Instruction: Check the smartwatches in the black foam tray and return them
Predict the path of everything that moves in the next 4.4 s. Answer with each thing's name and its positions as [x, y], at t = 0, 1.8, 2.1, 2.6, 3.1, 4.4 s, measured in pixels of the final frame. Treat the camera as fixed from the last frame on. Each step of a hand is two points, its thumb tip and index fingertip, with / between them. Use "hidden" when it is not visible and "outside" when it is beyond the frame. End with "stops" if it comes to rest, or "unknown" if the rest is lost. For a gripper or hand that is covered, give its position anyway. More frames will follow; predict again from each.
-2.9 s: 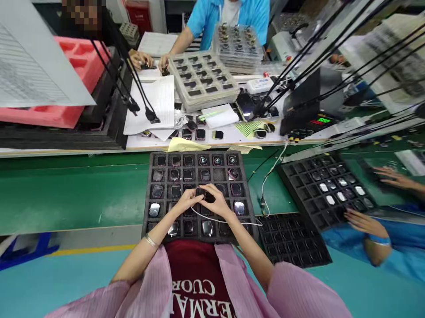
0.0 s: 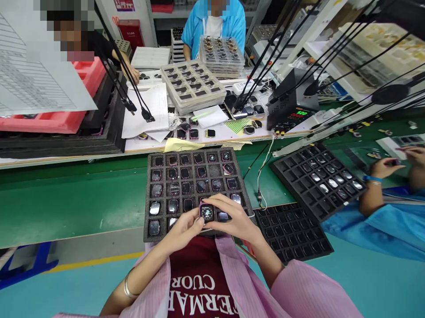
smartwatch: [207, 213] [214, 168] stops
smartwatch: [201, 172] [201, 172] [201, 172] [201, 173] [190, 188] [191, 192]
right hand: [206, 225]/[201, 201] [210, 171]/[210, 164] [205, 173]/[204, 167] [196, 178]/[197, 171] [189, 195]/[184, 184] [188, 197]/[184, 186]

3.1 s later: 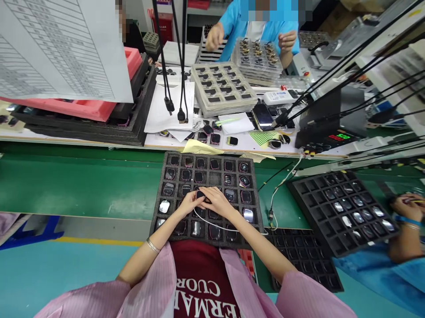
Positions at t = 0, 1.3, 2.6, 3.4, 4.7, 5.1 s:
black charging puck with white cable: [199, 195] [201, 201] [191, 192] [190, 194] stops
smartwatch: [203, 194] [203, 199] [214, 179] stops
smartwatch: [200, 177] [200, 177] [200, 177] [194, 193] stops
left hand: [206, 198]/[205, 196] [205, 200]/[205, 198] [199, 198]/[196, 193] [194, 197]/[195, 194] stops
right hand: [200, 202]/[197, 190] [200, 204]/[198, 192] [210, 183]/[212, 174] [191, 200]/[189, 190] stops

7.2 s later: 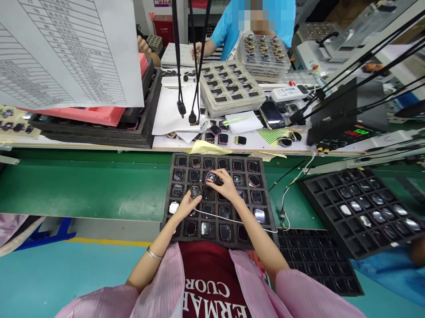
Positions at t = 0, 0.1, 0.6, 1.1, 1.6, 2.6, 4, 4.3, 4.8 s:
black charging puck with white cable: [195, 192] [192, 192] [190, 193] [188, 193] [188, 195] [188, 196] [177, 203] stops
smartwatch: [195, 177] [195, 177] [196, 175] [190, 191] [190, 193] [189, 194] [191, 176] stops
smartwatch: [179, 176] [179, 176] [179, 176] [179, 176] [179, 176] [179, 176] [179, 176] [182, 200] [180, 202]
left hand: [202, 197]/[200, 194] [199, 196]/[197, 193] [195, 202]/[194, 196] [192, 195]/[193, 191] [193, 195]/[193, 191] [191, 196]/[192, 193] [182, 204]/[183, 201] stops
right hand: [207, 184]/[206, 173] [207, 181]/[207, 171] [192, 180]/[192, 172] [190, 198]/[185, 189] [190, 198]/[184, 189] [189, 198]/[184, 189] [180, 207]/[173, 198] stops

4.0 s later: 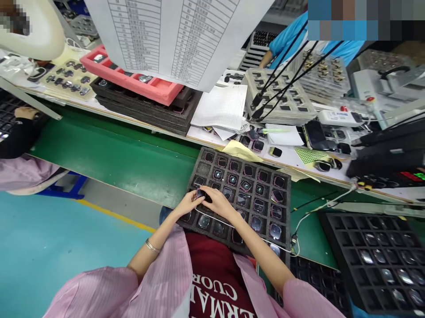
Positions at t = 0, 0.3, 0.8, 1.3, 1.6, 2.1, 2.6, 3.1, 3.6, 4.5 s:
smartwatch: [204, 169] [201, 194] [201, 195] [205, 189] [205, 168] stops
smartwatch: [199, 182] [199, 182] [199, 182] [199, 182] [199, 182] [200, 182] [197, 197] [198, 199] [198, 200] [199, 183]
left hand: [205, 197]/[205, 195] [204, 196]/[204, 194] [205, 197]/[204, 193] [206, 198]/[205, 192] [209, 203]/[206, 196] [204, 205]/[200, 200] [202, 201]/[201, 200] [202, 201]/[202, 199] [201, 202]/[202, 200] [213, 208]/[211, 200]
right hand: [201, 199]/[197, 189] [200, 200]/[197, 190] [200, 199]/[197, 189] [202, 194]/[200, 184] [202, 171]/[202, 163] [196, 185]/[199, 179] [197, 205]/[192, 194] [197, 206]/[193, 194] [196, 207]/[194, 195] [210, 191]/[212, 185]

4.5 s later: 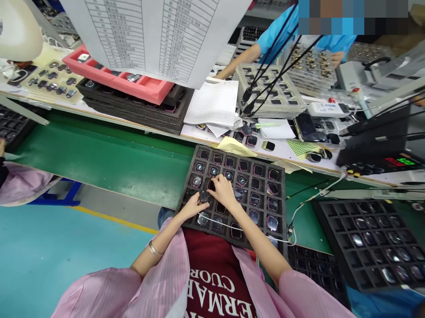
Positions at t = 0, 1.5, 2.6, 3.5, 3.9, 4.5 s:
black charging puck with white cable: [203, 197] [203, 204] [205, 200] [213, 202] stops
smartwatch: [212, 185] [204, 202] [210, 184] stops
smartwatch: [225, 189] [225, 189] hidden [224, 197] [215, 202] [215, 203]
left hand: [211, 205]/[208, 198] [208, 203]/[208, 200] [212, 207]/[210, 201] [221, 213]/[219, 204] [220, 205]/[218, 203] [220, 205]/[217, 204]
right hand: [207, 188]/[209, 182] [202, 209]/[201, 196] [209, 189]/[210, 179] [219, 201]/[222, 194] [213, 208]/[212, 197] [213, 210]/[213, 196]

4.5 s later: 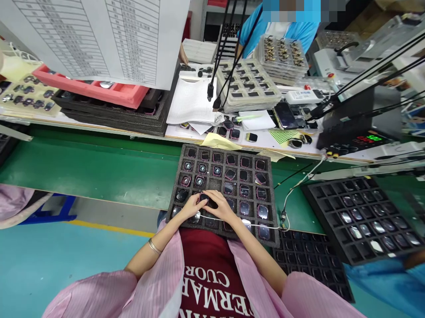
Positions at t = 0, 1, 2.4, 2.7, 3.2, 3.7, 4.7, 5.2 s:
black charging puck with white cable: [203, 199] [203, 202] [217, 199] [214, 200] [214, 201] [215, 202] [224, 201] [229, 202]
smartwatch: [205, 198] [205, 200] [215, 186] stops
smartwatch: [229, 188] [229, 188] [233, 190] [217, 199] [217, 201] [216, 201] [234, 190] [234, 190]
smartwatch: [244, 191] [244, 191] [244, 191] [244, 191] [244, 191] [244, 191] [244, 191] [236, 200]
left hand: [209, 200]/[208, 198] [208, 201]/[208, 198] [224, 210]/[221, 202] [221, 204]/[220, 198] [221, 203]/[220, 201] [221, 202]/[220, 199] [231, 208]/[229, 200] [235, 211]/[233, 202]
right hand: [203, 205]/[202, 192] [204, 205]/[202, 193] [225, 196]/[228, 186] [215, 206]/[213, 195] [214, 207]/[213, 195] [213, 206]/[214, 195] [239, 196]/[238, 186] [234, 205]/[237, 194]

